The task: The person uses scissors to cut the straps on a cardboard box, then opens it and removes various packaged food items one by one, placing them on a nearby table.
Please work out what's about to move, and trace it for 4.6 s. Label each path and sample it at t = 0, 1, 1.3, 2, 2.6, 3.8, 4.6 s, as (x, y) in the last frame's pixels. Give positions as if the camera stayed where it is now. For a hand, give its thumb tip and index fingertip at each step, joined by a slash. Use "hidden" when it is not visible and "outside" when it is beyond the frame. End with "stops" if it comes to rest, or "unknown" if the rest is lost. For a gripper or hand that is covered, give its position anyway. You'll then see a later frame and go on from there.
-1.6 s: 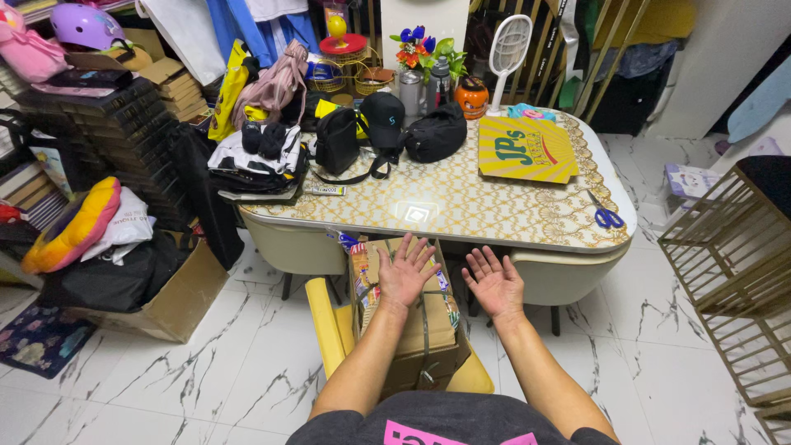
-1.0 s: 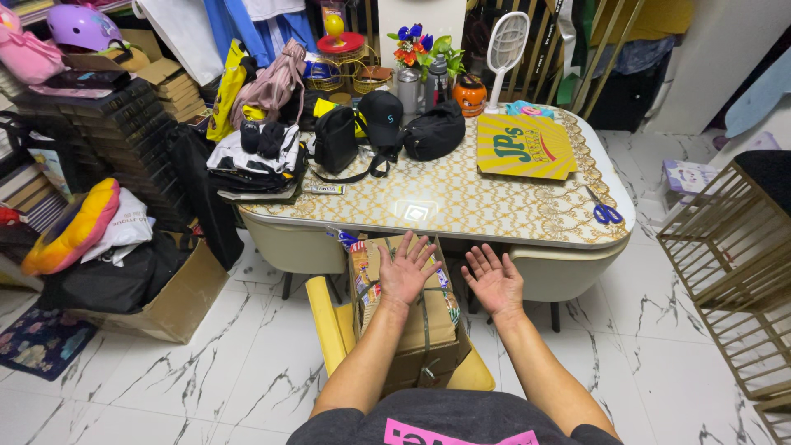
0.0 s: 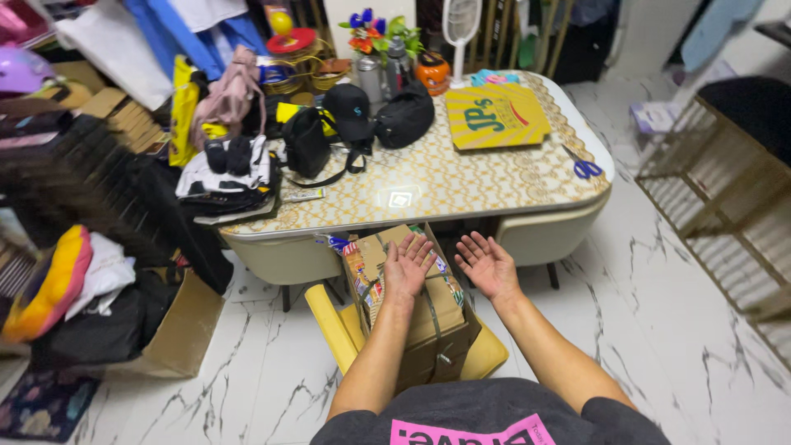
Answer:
blue-handled scissors: (582, 164) (582, 164) (582, 164) (573, 158) (531, 157) (447, 355) (447, 342)
dark green tying strap: (433, 315) (433, 315) (433, 315) (433, 315) (433, 315) (417, 293) (398, 304)
left hand: (392, 242)/(413, 235) (550, 205)/(558, 204) (568, 186)/(573, 185) (536, 157)/(540, 159) (509, 162)/(508, 163) (454, 338)/(462, 344) (455, 329)/(456, 331)
right hand: (492, 240)/(477, 236) (598, 204)/(583, 204) (606, 185)/(594, 185) (573, 163)/(578, 152) (528, 161)/(525, 157) (391, 329)/(379, 339) (384, 354)/(376, 355)

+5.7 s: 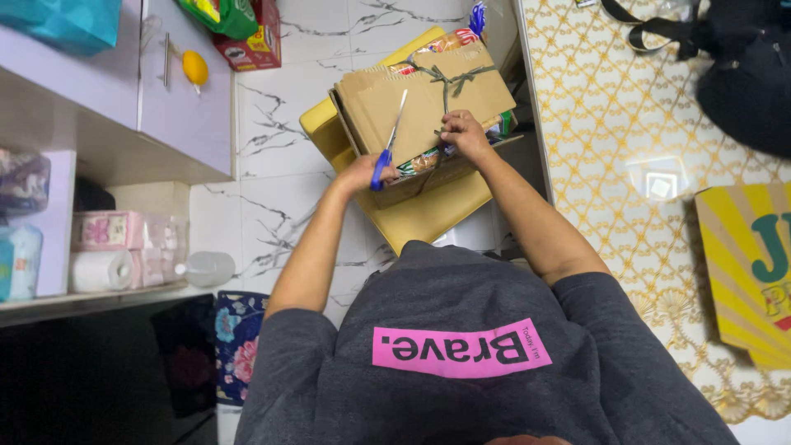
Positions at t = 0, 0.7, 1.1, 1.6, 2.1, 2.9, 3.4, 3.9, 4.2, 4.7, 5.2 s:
blue-handled scissors: (387, 151) (398, 116) (400, 118) (405, 115) (402, 119) (517, 151) (639, 303) (677, 442) (717, 438) (720, 436) (753, 399)
dark green tying strap: (446, 105) (444, 76) (439, 85) (435, 87) (467, 120) (470, 233) hidden hidden hidden hidden (481, 231)
left hand: (397, 172)/(394, 172) (404, 126)/(400, 136) (406, 125)/(403, 135) (414, 121)/(409, 129) (412, 129)/(406, 136) (520, 174)/(501, 163) (639, 310)/(644, 298) (674, 426)/(699, 423) (703, 432)/(711, 420) (707, 439)/(721, 427) (552, 179)/(556, 163)
right hand: (442, 132)/(448, 133) (439, 77)/(445, 67) (439, 80)/(445, 76) (434, 81)/(437, 82) (484, 76)/(481, 84) (539, 158)/(528, 153) (655, 303)/(653, 295) outside/(696, 444) outside/(743, 443) (750, 439)/outside (635, 213)/(639, 203)

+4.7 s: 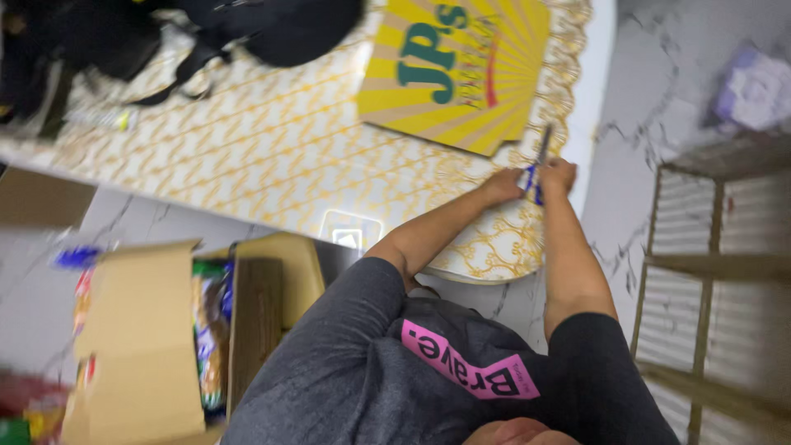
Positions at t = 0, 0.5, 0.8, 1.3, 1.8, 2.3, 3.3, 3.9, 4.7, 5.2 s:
blue-handled scissors: (538, 171) (510, 138) stops
torn cardboard cover sheet: (136, 340) (136, 340) (164, 273) (175, 274) (149, 264) (163, 192) (178, 12) (202, 27) (195, 27) (176, 56)
left hand: (526, 195)/(525, 172) (209, 262)/(196, 251) (95, 347)/(70, 350) (106, 339)/(90, 339) (71, 365)/(46, 348) outside (80, 134)/(124, 135) (106, 163)/(126, 134) (138, 132)/(109, 143) (74, 331)/(71, 329)
right hand: (542, 155)/(549, 156) (280, 188)/(273, 181) (191, 295)/(188, 291) (198, 288)/(198, 284) (182, 267)/(172, 275) (172, 210)/(137, 259) (187, 44)/(192, 11) (210, 69)/(223, 43) (197, 98)/(220, 79) (188, 252)/(185, 243)

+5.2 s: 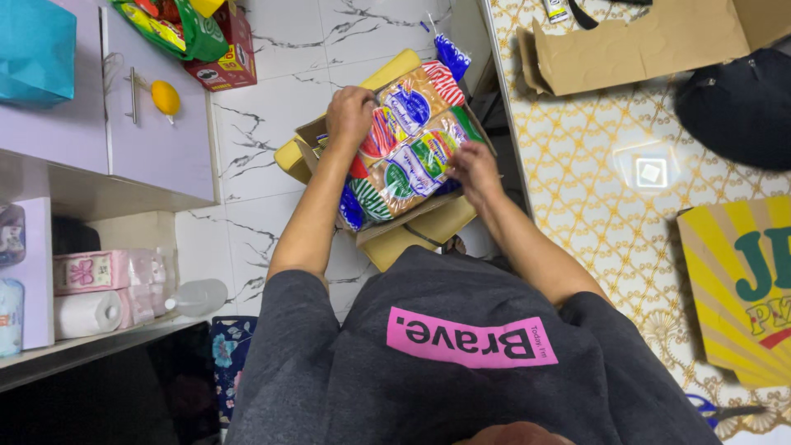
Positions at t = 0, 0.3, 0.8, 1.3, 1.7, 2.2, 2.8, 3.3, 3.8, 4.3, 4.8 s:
bread loaf in green-striped wrapper: (417, 164) (417, 164) (429, 149) (496, 169) (666, 222) (742, 217) outside outside outside stops
bread loaf in red-striped wrapper: (398, 114) (398, 114) (398, 114) (398, 114) (398, 114) (398, 114) (398, 114) (398, 114) (437, 120) (430, 116) (540, 191)
left hand: (373, 103)/(372, 100) (411, 139)/(412, 130) (412, 136)/(409, 122) (463, 132)/(475, 102) (614, 182)/(625, 169) (670, 174)/(676, 162) outside outside (467, 122)/(461, 96) (444, 136)/(449, 74) (530, 205)/(617, 194)
right hand: (460, 153)/(463, 145) (453, 165)/(458, 158) (438, 157)/(438, 150) (519, 160)/(514, 151) (639, 212)/(638, 215) (688, 207)/(686, 207) outside outside (551, 179)/(555, 164) (466, 181)/(464, 171) (590, 188)/(555, 172)

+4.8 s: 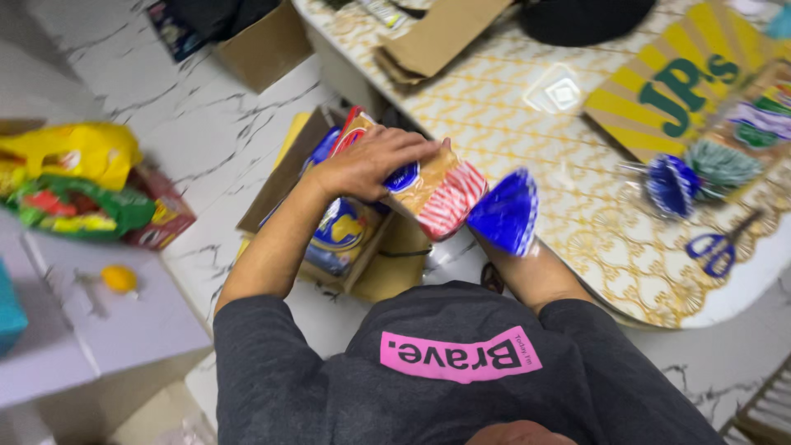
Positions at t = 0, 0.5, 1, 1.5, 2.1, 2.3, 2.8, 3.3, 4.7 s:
bread loaf in green-striped wrapper: (748, 136) (748, 136) (734, 169) (717, 175) (728, 159) stops
bread loaf in red-striped wrapper: (405, 173) (583, 112) (683, 107) (671, 131) (705, 97) stops
blue Special Mamon pack: (326, 148) (326, 148) (326, 148) (326, 148) (326, 148) (326, 148) (364, 152) (362, 147) outside
left hand: (388, 191)/(433, 143) (566, 101)/(576, 97) (707, 94)/(717, 85) (706, 112)/(704, 106) (536, 118)/(530, 103) (403, 158)/(395, 149) (366, 199)/(368, 195) (348, 184)/(344, 177) outside
right hand: (433, 148)/(404, 152) (655, 121)/(618, 109) (781, 156)/outside (730, 169)/outside (553, 119)/(566, 92) (434, 172)/(431, 150) (375, 190)/(376, 139) (386, 150)/(381, 121) outside

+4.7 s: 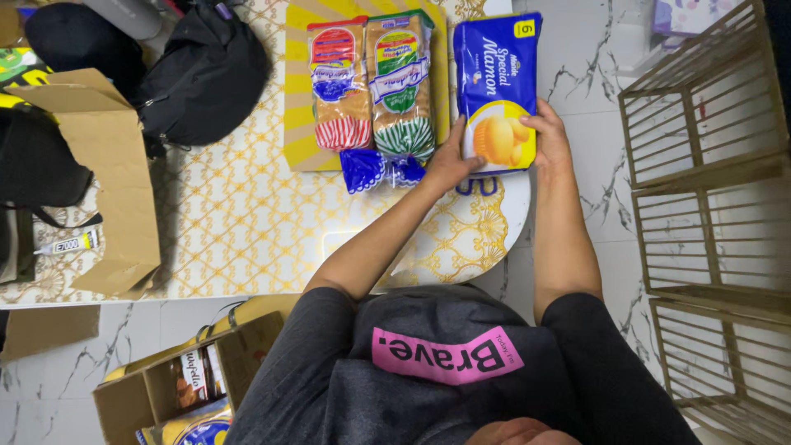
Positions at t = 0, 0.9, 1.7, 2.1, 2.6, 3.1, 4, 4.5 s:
bread loaf in green-striped wrapper: (400, 84) (400, 84) (400, 84) (400, 84) (400, 84) (400, 84) (424, 72) (434, 65)
Cheese Buns bag: (195, 428) (195, 428) (213, 423) (217, 415) (152, 413) (241, 225) (300, 86) (319, 89)
left hand: (483, 160)/(459, 117) (374, 204)/(369, 182) (211, 437)/outside (220, 427)/(226, 431) (161, 442)/(152, 438) (230, 246)/(209, 228) (280, 83)/(283, 75) (305, 86)/(305, 74)
right hand: (523, 119)/(523, 95) (391, 116)/(405, 82) (226, 398)/(222, 382) (224, 405)/(220, 390) (182, 395)/(164, 361) (260, 232)/(256, 188) (401, 68)/(429, 31) (414, 74)/(443, 37)

